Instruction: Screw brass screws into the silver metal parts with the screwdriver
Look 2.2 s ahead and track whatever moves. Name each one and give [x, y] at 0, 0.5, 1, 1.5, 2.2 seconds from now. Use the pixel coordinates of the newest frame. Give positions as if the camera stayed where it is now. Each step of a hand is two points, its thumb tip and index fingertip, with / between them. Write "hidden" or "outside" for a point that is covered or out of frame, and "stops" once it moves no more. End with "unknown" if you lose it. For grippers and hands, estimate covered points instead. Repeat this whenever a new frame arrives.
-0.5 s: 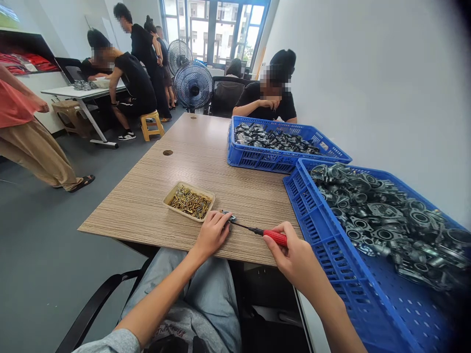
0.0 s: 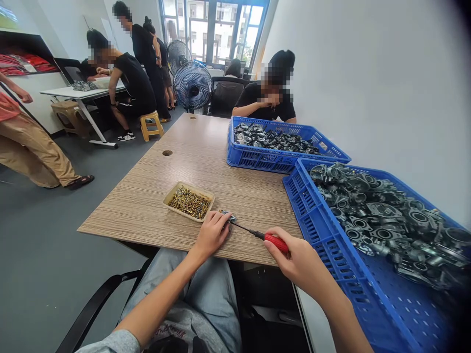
red-handled screwdriver: [261, 235] [266, 221] [240, 229] [241, 226] [239, 230]
silver metal part: [228, 217] [228, 218] [230, 224] [233, 227] [234, 226]
left hand: [228, 224]/[234, 213] [231, 225]/[235, 214] [232, 228]/[235, 219] [231, 227]/[235, 218] [226, 220]/[229, 221]
right hand: [264, 240]/[264, 241] [261, 230]/[265, 236] [234, 238]/[238, 230] [234, 235]/[237, 234] [238, 234]/[240, 233]

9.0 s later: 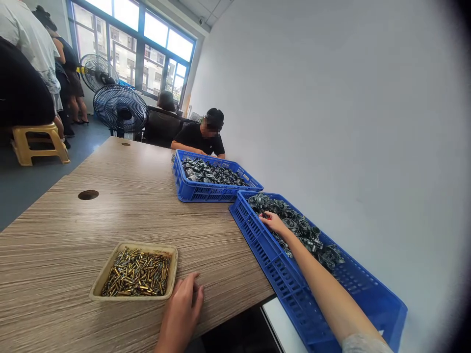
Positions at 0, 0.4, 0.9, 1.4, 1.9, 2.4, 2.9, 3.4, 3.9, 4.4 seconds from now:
red-handled screwdriver: hidden hidden hidden hidden hidden hidden [221, 230] [201, 252] [219, 254] [238, 257]
silver metal part: hidden hidden hidden hidden hidden hidden [213, 241] [195, 260] [201, 272] [204, 288]
left hand: [200, 286]/[200, 275] [199, 286]/[201, 275] [200, 286]/[201, 274] [200, 285]/[200, 275] [200, 289]/[202, 277] [205, 294]/[202, 281] [212, 303]/[207, 307] [198, 288]/[197, 282] [210, 298]/[198, 255] [215, 284]/[204, 279]
right hand: [257, 218]/[261, 219] [259, 219]/[262, 220] [265, 219]/[270, 224] [266, 218]/[271, 221] [263, 222]/[266, 222] unknown

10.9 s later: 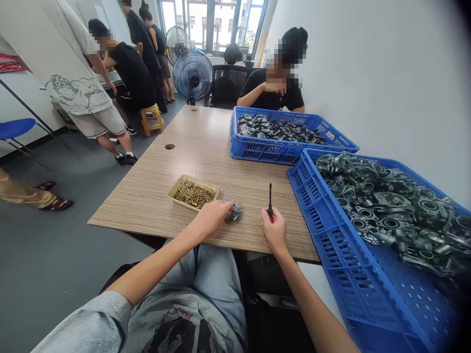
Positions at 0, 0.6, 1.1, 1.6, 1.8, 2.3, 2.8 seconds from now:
red-handled screwdriver: [270, 207] [272, 206] [265, 202] [285, 213] [280, 220] [270, 223] [266, 223]
left hand: [229, 212]/[229, 212] [231, 214]/[232, 215] [238, 220]/[236, 218] [234, 214]/[235, 213] stops
right hand: [262, 208]/[262, 214] [262, 214]/[266, 205] [268, 207]/[268, 206] [293, 219]/[287, 216] [287, 226]/[279, 221] [277, 229]/[269, 225] [276, 229]/[265, 226]

